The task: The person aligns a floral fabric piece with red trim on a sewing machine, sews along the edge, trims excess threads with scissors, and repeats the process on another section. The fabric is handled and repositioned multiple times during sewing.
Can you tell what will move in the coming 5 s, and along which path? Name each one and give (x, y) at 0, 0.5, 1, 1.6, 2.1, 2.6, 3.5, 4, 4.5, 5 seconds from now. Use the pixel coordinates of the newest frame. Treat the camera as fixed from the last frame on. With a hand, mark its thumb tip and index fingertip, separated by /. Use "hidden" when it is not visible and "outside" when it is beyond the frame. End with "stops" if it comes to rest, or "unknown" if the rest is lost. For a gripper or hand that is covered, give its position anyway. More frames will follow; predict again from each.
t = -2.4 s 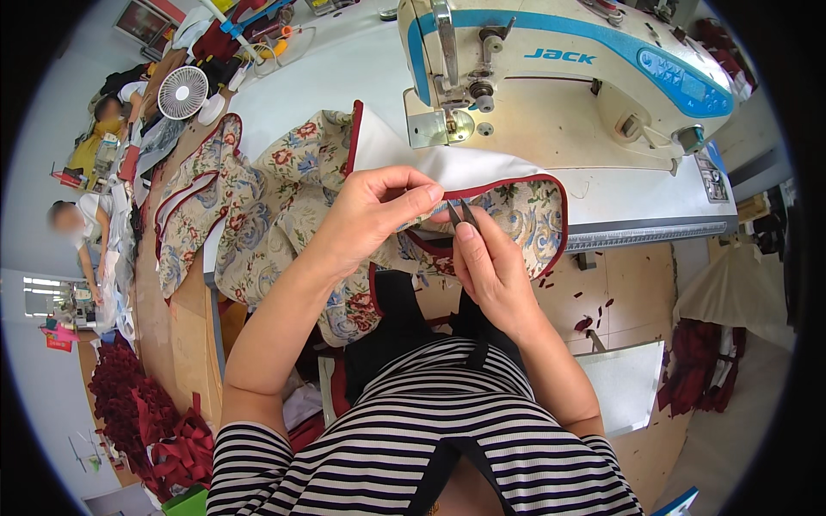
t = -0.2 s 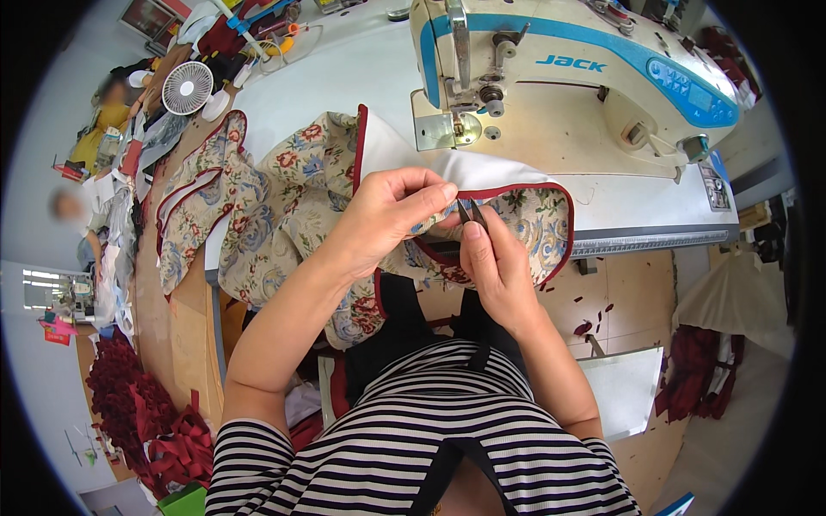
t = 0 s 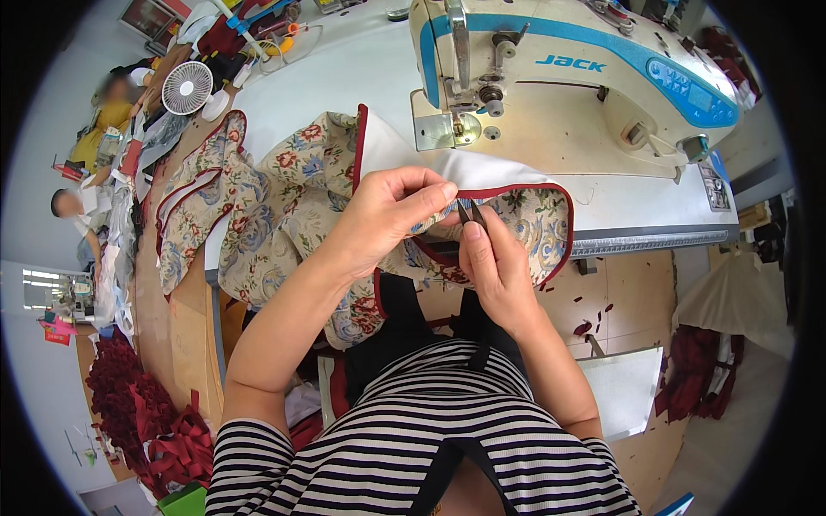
small thread snips: (474, 224) (474, 224) (474, 225) (474, 225) (475, 222) (477, 224) (467, 242) (494, 218) (463, 223) (461, 223)
left hand: (451, 187)/(456, 197) (452, 188)/(458, 196) (449, 190)/(455, 197) (453, 191)/(458, 196) (457, 190)/(461, 198) (461, 200)/(469, 206) (430, 191)/(432, 213) (409, 185)/(435, 186) (423, 201)/(434, 187) (423, 204)/(433, 187)
right hand: (467, 227)/(448, 221) (467, 226)/(448, 223) (467, 226)/(448, 220) (468, 226)/(449, 220) (467, 223)/(450, 224) (492, 207)/(454, 237) (471, 238)/(456, 209) (483, 221)/(472, 194) (454, 222)/(442, 220) (453, 222)/(439, 216)

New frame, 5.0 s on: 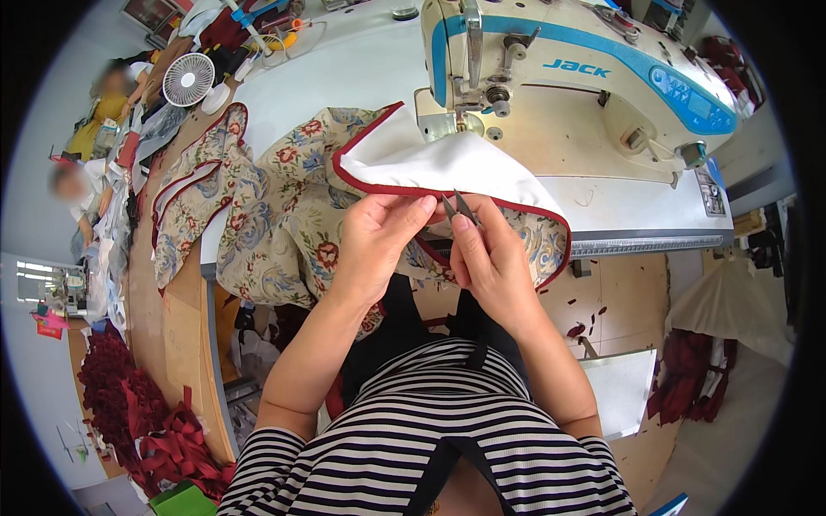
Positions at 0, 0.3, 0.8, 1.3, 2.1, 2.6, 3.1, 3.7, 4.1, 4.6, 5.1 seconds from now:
small thread snips: (465, 219) (464, 216) (464, 216) (463, 216) (465, 217) (468, 217) (468, 215) (473, 214) (478, 213) (483, 208) (474, 212)
left hand: (428, 200)/(438, 184) (433, 199)/(438, 180) (431, 198)/(442, 187) (430, 195)/(442, 187) (433, 196)/(445, 186) (435, 194)/(446, 182) (439, 196)/(449, 183) (446, 194)/(456, 182) stops
right hand: (457, 219)/(443, 212) (457, 216)/(442, 208) (462, 214)/(442, 211) (459, 217)/(443, 211) (461, 219)/(441, 209) (461, 218)/(445, 207) (463, 216)/(448, 207) (471, 212)/(448, 204) (477, 210)/(453, 201) (480, 205)/(457, 202) (472, 211)/(456, 204)

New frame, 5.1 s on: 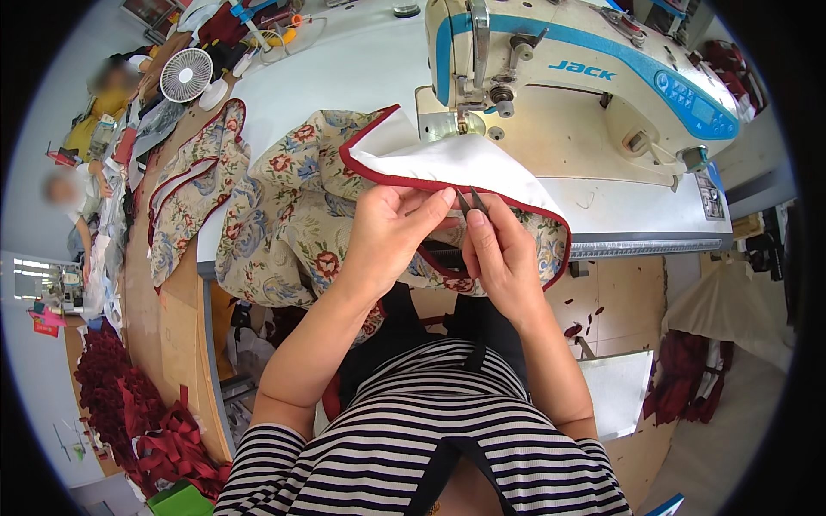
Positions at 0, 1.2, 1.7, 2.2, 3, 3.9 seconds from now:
floral garment with red trim: (363, 214) (365, 221) (308, 155) (317, 171) (297, 182) (290, 195)
small thread snips: (475, 214) (525, 195) (498, 121) (501, 145) (509, 190) (526, 214)
left hand: (446, 192)/(457, 182) (294, 241)/(241, 196) (201, 135)/(191, 122) (212, 207)/(202, 190) (359, 228)/(372, 225) (393, 243)/(395, 249)
right hand: (473, 213)/(457, 205) (499, 188)/(501, 175) (445, 145)/(438, 133) (458, 153)/(451, 145) (469, 205)/(469, 201) (508, 216)/(484, 204)

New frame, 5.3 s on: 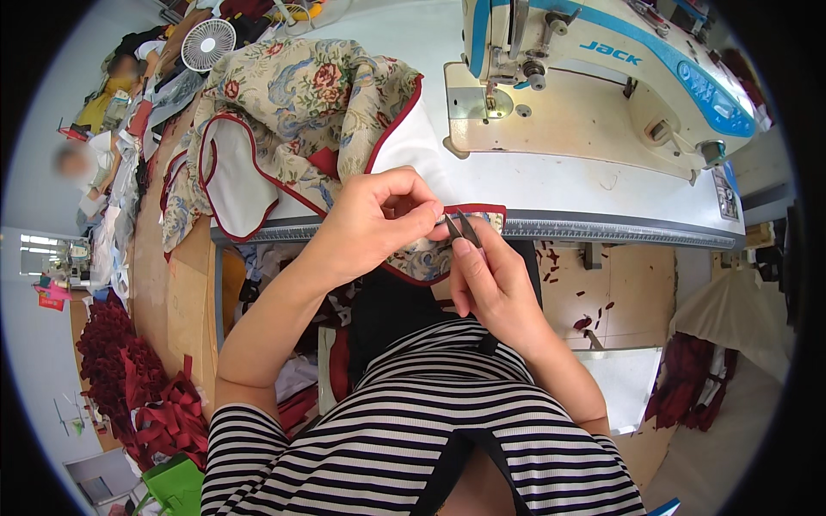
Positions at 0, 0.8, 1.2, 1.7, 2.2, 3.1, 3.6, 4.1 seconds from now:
small thread snips: (466, 236) (468, 236) (467, 236) (470, 234) (506, 230) (524, 193) (491, 240) (487, 233)
left hand: (438, 208)/(438, 219) (439, 208)/(439, 216) (441, 210)/(440, 216) (445, 206)/(443, 217) (446, 205)/(446, 215) (395, 218)/(414, 208) (448, 199)/(460, 203) (449, 209)/(459, 210)
right hand: (457, 244)/(436, 238) (459, 242)/(437, 234) (455, 245)/(440, 236) (456, 241)/(444, 241) (467, 234)/(484, 216) (484, 206)/(485, 198) (483, 236)/(472, 207) (482, 243)/(486, 216)

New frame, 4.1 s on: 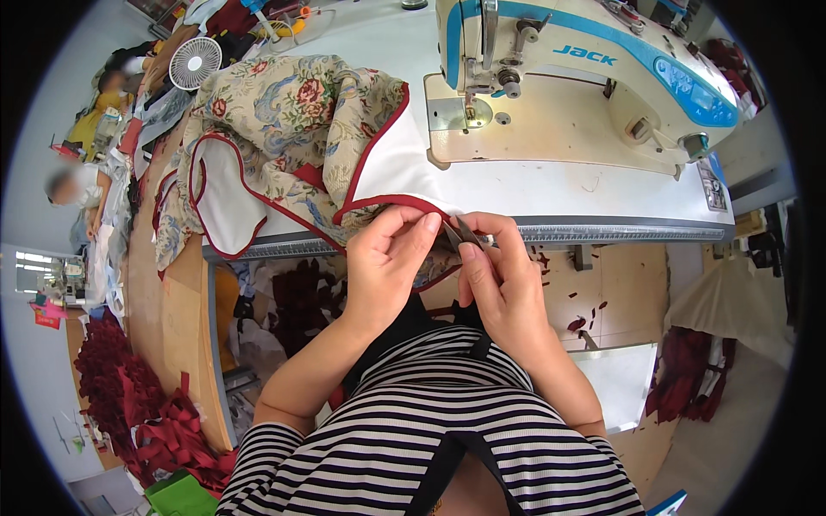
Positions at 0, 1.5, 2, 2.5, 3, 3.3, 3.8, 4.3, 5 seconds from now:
floral garment with red trim: (318, 163) (318, 162) (316, 163) (317, 162) (316, 163) (317, 162) (316, 163) (317, 165) (339, 167)
small thread snips: (467, 241) (472, 236) (483, 228) (468, 240) (475, 237) (518, 242) (514, 217) (549, 192) (580, 143)
left hand: (429, 220)/(439, 220) (434, 227)/(439, 221) (436, 230)/(437, 226) (432, 227)/(437, 223) (436, 229)/(437, 225) (436, 227)/(436, 227) (447, 240)/(442, 237) (460, 247)/(454, 244) (494, 156)/(483, 164)
right hand: (463, 252)/(466, 226) (474, 241)/(466, 220) (471, 239)/(481, 212) (463, 252)/(466, 224) (474, 242)/(472, 220) (475, 246)/(490, 224) (491, 220)/(473, 224) (515, 182)/(490, 155) (559, 140)/(545, 137)

